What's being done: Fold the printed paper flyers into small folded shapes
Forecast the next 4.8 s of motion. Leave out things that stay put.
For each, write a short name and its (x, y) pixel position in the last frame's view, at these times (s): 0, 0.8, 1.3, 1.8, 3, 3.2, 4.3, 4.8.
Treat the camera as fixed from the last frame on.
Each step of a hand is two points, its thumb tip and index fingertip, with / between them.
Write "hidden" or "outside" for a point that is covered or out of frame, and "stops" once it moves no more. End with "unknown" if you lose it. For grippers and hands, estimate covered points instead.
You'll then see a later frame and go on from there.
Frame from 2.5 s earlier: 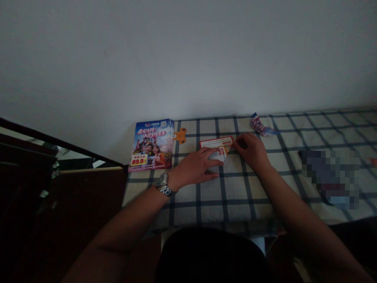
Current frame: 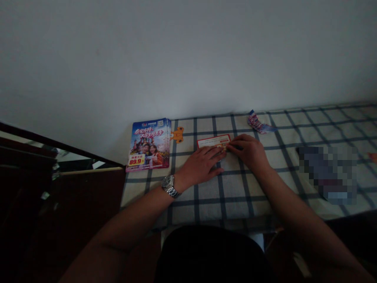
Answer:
left hand: (223, 171)/(227, 155) (214, 163)/(219, 160) (213, 167)/(220, 164) (212, 162)/(220, 158) (211, 166)/(216, 157) (208, 165)/(214, 157) (210, 164)/(214, 161) (211, 168)/(217, 163)
right hand: (229, 145)/(228, 146) (230, 144)/(230, 146) (225, 151)/(221, 149) (224, 152)/(220, 150) (223, 156)/(218, 151) (223, 157)/(218, 151) (223, 161)/(218, 160) (223, 158)/(215, 154)

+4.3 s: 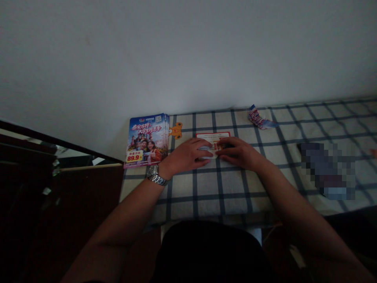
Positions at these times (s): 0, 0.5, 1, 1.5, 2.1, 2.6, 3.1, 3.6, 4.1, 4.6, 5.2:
right hand: (222, 158)/(217, 156) (222, 154)/(214, 150) (222, 153)/(215, 148) (220, 151)/(214, 146) (220, 151)/(214, 146) (220, 151)/(213, 147) (219, 151)/(213, 146) (219, 154)/(213, 146) (220, 152)/(213, 147) (220, 149)/(214, 145) (224, 145)/(219, 140)

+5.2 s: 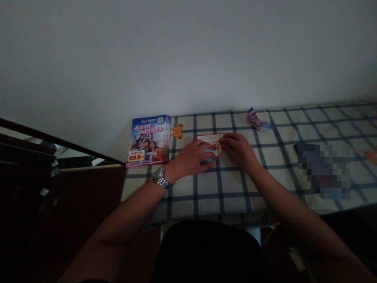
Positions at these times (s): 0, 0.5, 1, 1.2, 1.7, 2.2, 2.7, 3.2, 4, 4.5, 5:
left hand: (214, 165)/(217, 160) (215, 166)/(217, 159) (214, 165)/(217, 159) (212, 165)/(218, 160) (212, 165)/(218, 161) (209, 164)/(215, 157) (206, 159)/(209, 158) (209, 152)/(212, 147) (209, 148)/(212, 143) (208, 148)/(210, 142) (210, 156)/(214, 152)
right hand: (224, 145)/(219, 141) (230, 140)/(225, 139) (227, 144)/(221, 141) (223, 150)/(216, 149) (222, 151)/(216, 149) (220, 152)/(214, 150) (220, 153)/(214, 151) (217, 157)/(211, 155) (216, 161)/(210, 159) (216, 162)/(208, 156) (219, 158)/(212, 155)

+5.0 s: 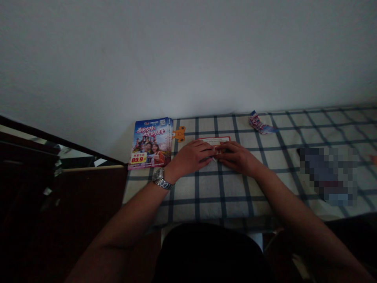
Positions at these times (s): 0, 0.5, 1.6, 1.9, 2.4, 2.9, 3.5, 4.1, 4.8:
right hand: (221, 161)/(214, 158) (222, 158)/(215, 152) (223, 155)/(216, 148) (223, 155)/(217, 150) (223, 155)/(216, 150) (223, 155)/(217, 149) (223, 153)/(217, 148) (225, 152)/(217, 148) (224, 154)/(218, 152)

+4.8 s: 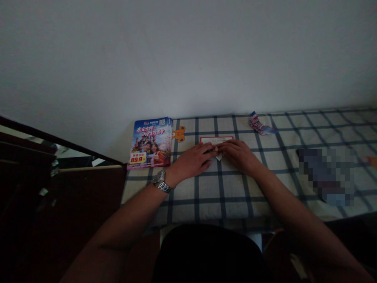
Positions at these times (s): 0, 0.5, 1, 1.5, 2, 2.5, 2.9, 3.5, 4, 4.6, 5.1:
left hand: (211, 162)/(221, 154) (212, 164)/(218, 156) (211, 169)/(218, 160) (212, 169)/(218, 161) (212, 168)/(218, 162) (211, 169)/(219, 160) (210, 169)/(219, 162) (210, 168)/(220, 160) (211, 168)/(218, 156) stops

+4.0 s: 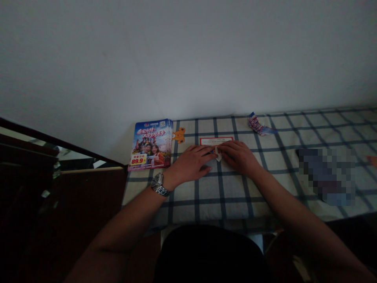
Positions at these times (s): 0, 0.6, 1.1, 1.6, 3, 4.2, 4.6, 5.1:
left hand: (211, 169)/(218, 156) (210, 168)/(218, 156) (210, 168)/(219, 156) (210, 168)/(219, 157) (210, 164)/(216, 160) (209, 162)/(216, 159) (208, 159)/(212, 157) (203, 155)/(209, 152)

